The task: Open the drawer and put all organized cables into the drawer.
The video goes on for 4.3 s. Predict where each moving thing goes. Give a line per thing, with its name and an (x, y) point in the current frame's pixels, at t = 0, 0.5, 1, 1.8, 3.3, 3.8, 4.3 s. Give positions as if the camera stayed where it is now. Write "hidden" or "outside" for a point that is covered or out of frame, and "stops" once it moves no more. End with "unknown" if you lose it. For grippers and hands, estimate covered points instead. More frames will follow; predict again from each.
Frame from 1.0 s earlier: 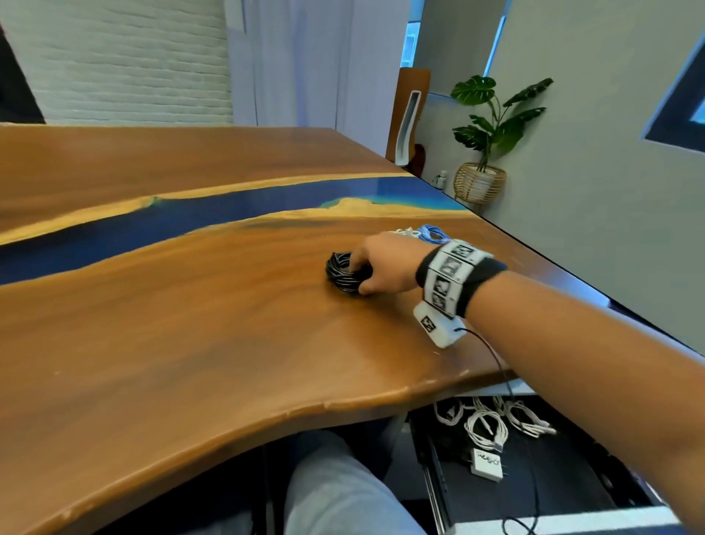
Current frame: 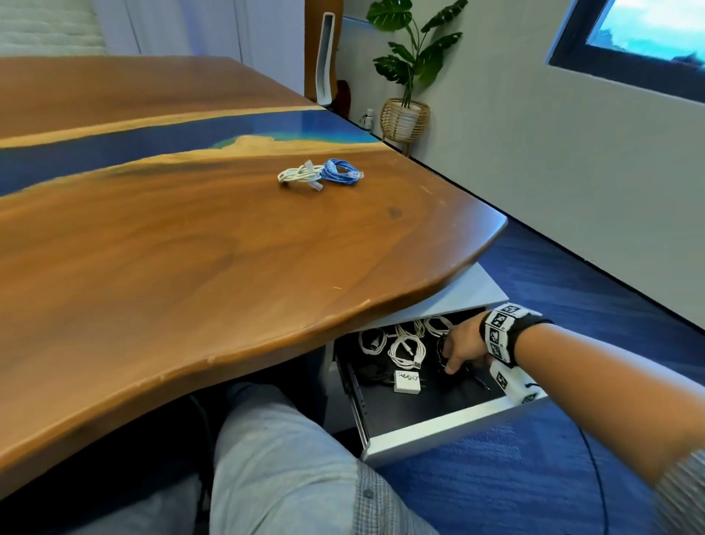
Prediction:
coiled white cable: (301, 174) (301, 174) hidden hidden (432, 382) stops

